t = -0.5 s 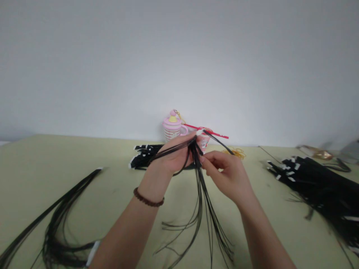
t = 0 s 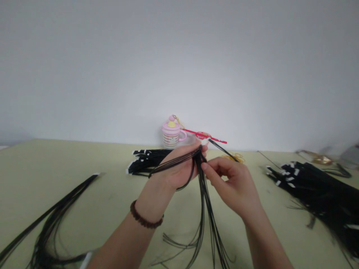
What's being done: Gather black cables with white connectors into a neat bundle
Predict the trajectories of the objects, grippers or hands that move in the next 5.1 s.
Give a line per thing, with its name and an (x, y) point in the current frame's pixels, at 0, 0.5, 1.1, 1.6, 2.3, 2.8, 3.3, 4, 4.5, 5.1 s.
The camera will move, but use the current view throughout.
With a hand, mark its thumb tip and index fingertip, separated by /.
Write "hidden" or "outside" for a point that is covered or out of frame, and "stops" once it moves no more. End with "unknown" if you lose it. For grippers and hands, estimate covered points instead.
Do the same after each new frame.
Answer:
black cable bundle with white connectors: (199, 157) (201, 159) (193, 150) (201, 158) (204, 160) (204, 161) (202, 160) (202, 159) (204, 161) (210, 169)
right hand: (204, 166)/(205, 175) (220, 166)/(217, 163) (218, 163)/(214, 165) (212, 171)/(208, 177) (272, 164)/(260, 173) unknown

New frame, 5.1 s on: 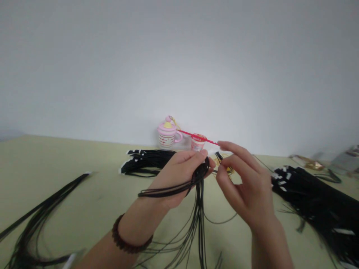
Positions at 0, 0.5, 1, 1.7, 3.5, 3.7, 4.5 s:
black cable bundle with white connectors: (201, 172) (202, 173) (178, 152) (184, 157) (182, 154) (190, 157) (201, 167)
left hand: (211, 150)/(215, 166) (211, 151)/(216, 163) (180, 138)/(182, 140) (183, 141)/(184, 142) (185, 138)/(183, 139) (192, 142)/(191, 141) (206, 145)/(213, 158)
right hand: (221, 168)/(219, 170) (222, 166)/(220, 170) (231, 161)/(230, 160) (219, 177)/(222, 182) unknown

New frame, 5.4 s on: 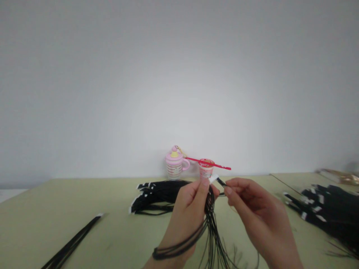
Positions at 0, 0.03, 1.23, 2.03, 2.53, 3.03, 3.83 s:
black cable bundle with white connectors: (209, 202) (210, 201) (212, 203) (211, 205) (182, 186) (180, 183) (187, 191)
left hand: (210, 178)/(219, 195) (210, 178)/(219, 196) (209, 180)/(219, 199) (213, 182)/(217, 205) (181, 169)/(185, 173) (179, 172)/(178, 171) (187, 174)/(187, 175)
right hand: (225, 190)/(225, 185) (225, 190)/(225, 186) (227, 191)/(225, 189) (228, 191)/(227, 188) (225, 199)/(230, 210) (229, 191)/(236, 207) (198, 215)/(197, 217)

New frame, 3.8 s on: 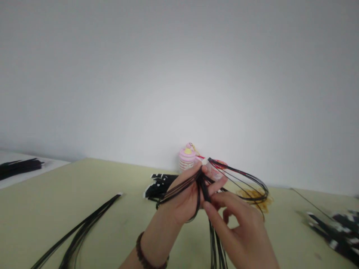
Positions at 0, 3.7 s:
black cable bundle with white connectors: (201, 179) (210, 185)
right hand: (210, 202)/(208, 205) (232, 189)/(231, 201)

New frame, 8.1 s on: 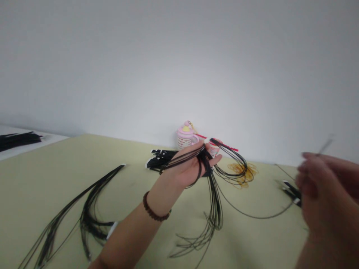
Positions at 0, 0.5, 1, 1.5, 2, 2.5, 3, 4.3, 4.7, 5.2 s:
black cable bundle with white connectors: (204, 155) (211, 163) (213, 165) (213, 165) (214, 166) (215, 169) (214, 171) (192, 146) (195, 149) (201, 152)
left hand: (203, 145)/(203, 142) (219, 144)/(221, 155) (219, 146)/(224, 161) (220, 146)/(223, 162) (221, 148)/(221, 164) (226, 152)/(222, 171) (225, 152)/(222, 169) (193, 135)/(192, 135) (196, 136)/(196, 129) (203, 141)/(201, 139)

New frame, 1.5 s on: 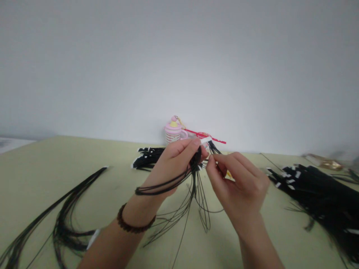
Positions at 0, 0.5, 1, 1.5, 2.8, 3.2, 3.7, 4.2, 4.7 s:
black cable bundle with white connectors: (195, 161) (196, 161) (197, 165) (197, 166) (174, 142) (177, 144) (182, 147) (182, 149) (183, 152)
left hand: (201, 140)/(205, 156) (203, 141)/(204, 159) (208, 146)/(205, 165) (207, 145)/(205, 164) (175, 130)/(172, 130) (177, 131)/(176, 123) (184, 135)/(181, 133) (184, 136)/(183, 136) (185, 136)/(187, 136)
right hand: (214, 158)/(210, 165) (215, 158)/(210, 161) (212, 158)/(209, 167) (211, 158)/(211, 164) (229, 150)/(233, 154) (195, 168)/(193, 172) (199, 168)/(195, 174) (202, 169)/(198, 165) (194, 174)/(192, 176)

